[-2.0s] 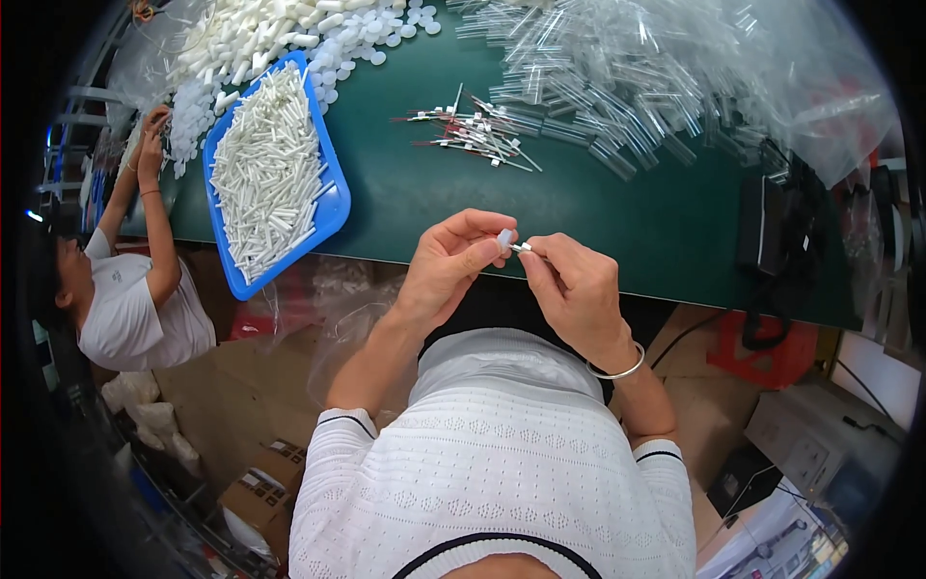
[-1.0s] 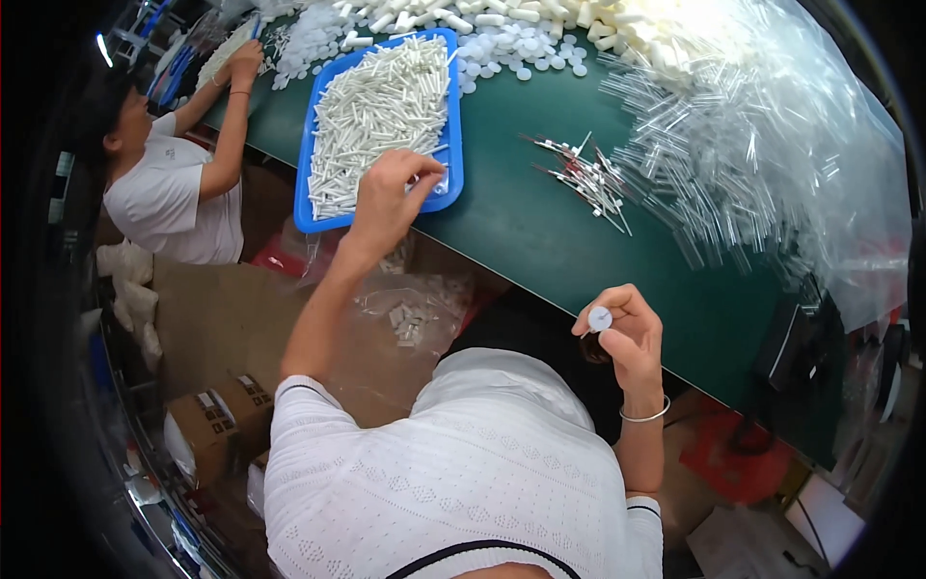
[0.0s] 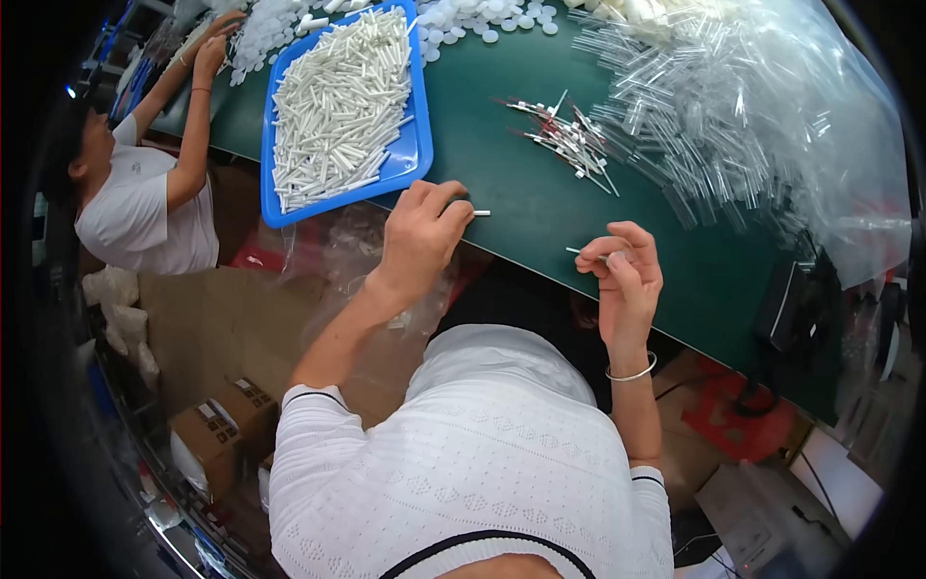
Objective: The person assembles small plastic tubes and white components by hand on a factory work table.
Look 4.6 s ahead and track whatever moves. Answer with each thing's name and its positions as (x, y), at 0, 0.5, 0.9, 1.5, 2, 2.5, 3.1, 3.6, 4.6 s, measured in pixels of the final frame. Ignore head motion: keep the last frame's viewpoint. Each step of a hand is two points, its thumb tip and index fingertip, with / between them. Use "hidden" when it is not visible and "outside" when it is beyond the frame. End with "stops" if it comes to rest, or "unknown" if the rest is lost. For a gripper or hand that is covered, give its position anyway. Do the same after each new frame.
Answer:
round translucent cap: (615, 259) (605, 259) (596, 259) (599, 245) (627, 260) (625, 244) (614, 272) (677, 312) (606, 314)
thin pin with red wires: (590, 255) (602, 262) (583, 257) (591, 244) (617, 258) (616, 243) hidden hidden hidden
small white sleeve: (479, 213) (563, 252) (570, 251) (576, 239) (597, 250) (592, 242) (592, 263) hidden hidden
white foam cylinder: hidden hidden hidden hidden hidden (586, 235) (589, 259) (662, 291) (592, 310)
left hand: (462, 217)/(463, 209) (553, 261)/(566, 246) (550, 254)/(562, 246) (568, 217)/(577, 198) outside (556, 242)/(575, 222) (578, 269)/(592, 244) (667, 213)/(687, 207) (589, 312)/(589, 309)
right hand: (615, 259)/(610, 230) (626, 263)/(621, 239) (590, 277)/(597, 245) (597, 260)/(601, 234) (625, 269)/(626, 247) (640, 250)/(621, 229) (606, 288)/(621, 261) (657, 304)/(676, 294) (606, 330)/(613, 314)

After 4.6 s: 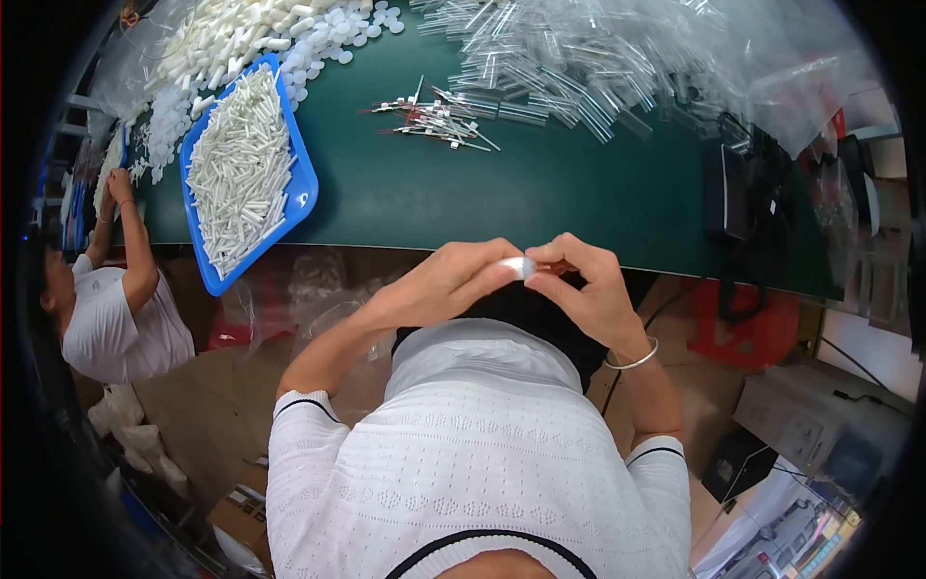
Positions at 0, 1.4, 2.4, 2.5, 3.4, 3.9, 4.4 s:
round translucent cap: (528, 268) (562, 265) (528, 272) (528, 273) hidden hidden hidden
white foam cylinder: (512, 268) (558, 288) (526, 300) (525, 302) hidden hidden hidden
clear plastic tube: (508, 269) (558, 288) (526, 300) (525, 302) hidden hidden hidden
thin pin with red wires: (457, 143) (457, 143) (457, 143) (457, 143) (457, 143) (525, 188) (535, 179)
left hand: (508, 271)/(513, 270) (555, 267)/(566, 273) (525, 275)/(538, 279) (522, 276)/(535, 280) (367, 331)/(360, 327) (496, 187)/(509, 169) (412, 66)/(413, 60)
right hand: (532, 283)/(534, 265) (573, 276)/(547, 298) (541, 334)/(556, 288) (539, 344)/(559, 278) (506, 165)/(508, 146) (551, 208)/(559, 206) (536, 189)/(535, 186)

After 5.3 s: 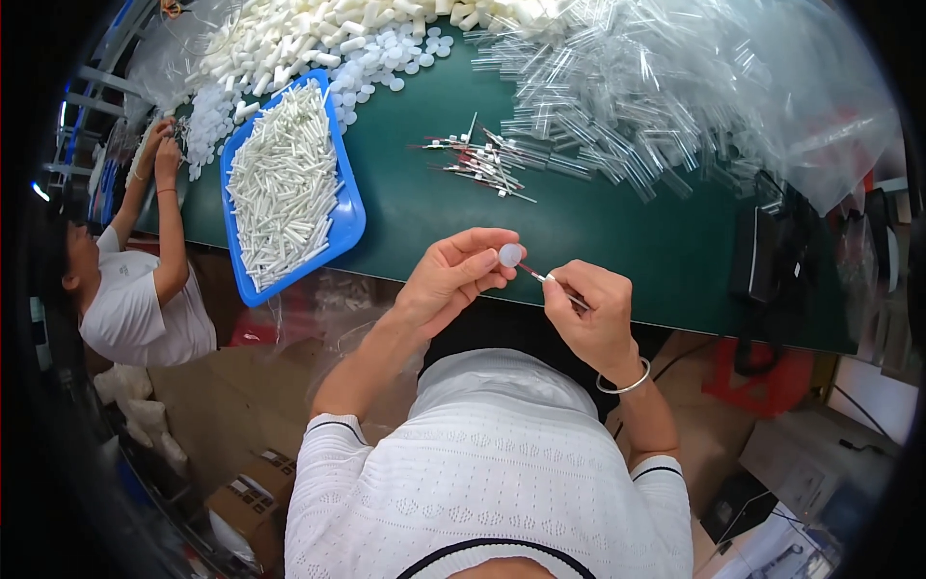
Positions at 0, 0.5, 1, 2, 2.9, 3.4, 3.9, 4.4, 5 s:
thin pin with red wires: (551, 284) (540, 283) (519, 286) (539, 247) (522, 266) (561, 253) (576, 223) hidden hidden
round translucent cap: (511, 255) (522, 275) (517, 285) (561, 241) (534, 267) (572, 253) (584, 223) (572, 270) hidden
small white sleeve: hidden hidden hidden (504, 258) (514, 268) (542, 250) (556, 224) (543, 270) hidden
white foam cylinder: hidden hidden hidden hidden hidden hidden (513, 201) (545, 263) (574, 282)
left hand: (491, 252)/(512, 237) (507, 274)/(521, 252) (508, 290)/(510, 267) (499, 265)/(507, 250) (503, 269)/(511, 258) (471, 29)/(457, 26) (485, 207)/(480, 192) (512, 268)/(525, 253) (558, 254)/(565, 245)
right hand: (551, 283)/(555, 289) (542, 289)/(548, 294) (516, 293)/(507, 283) (563, 254)/(557, 220) (526, 280)/(526, 258) (564, 266)/(563, 241) (595, 228)/(579, 211) (579, 272)/(567, 254) (573, 293)/(586, 278)

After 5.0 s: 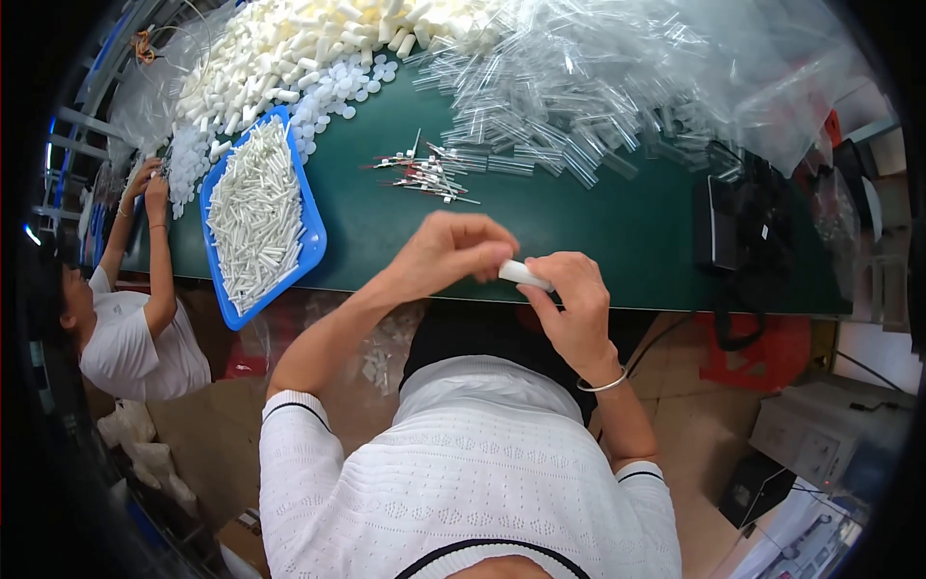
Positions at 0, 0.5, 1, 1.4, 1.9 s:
white foam cylinder: (524, 274) (570, 253) (521, 295) (503, 326) (515, 347)
clear plastic tube: (511, 165) (500, 190) (497, 294) (498, 327) (516, 347)
left hand: (504, 248)/(512, 240) (499, 201)/(501, 177) (507, 305)/(516, 283) (504, 313)/(498, 330) (524, 333)/(529, 341)
right hand: (526, 285)/(533, 268) (569, 265)/(569, 239) (529, 301)/(530, 278) (523, 332)/(528, 321) (544, 346)/(543, 340)

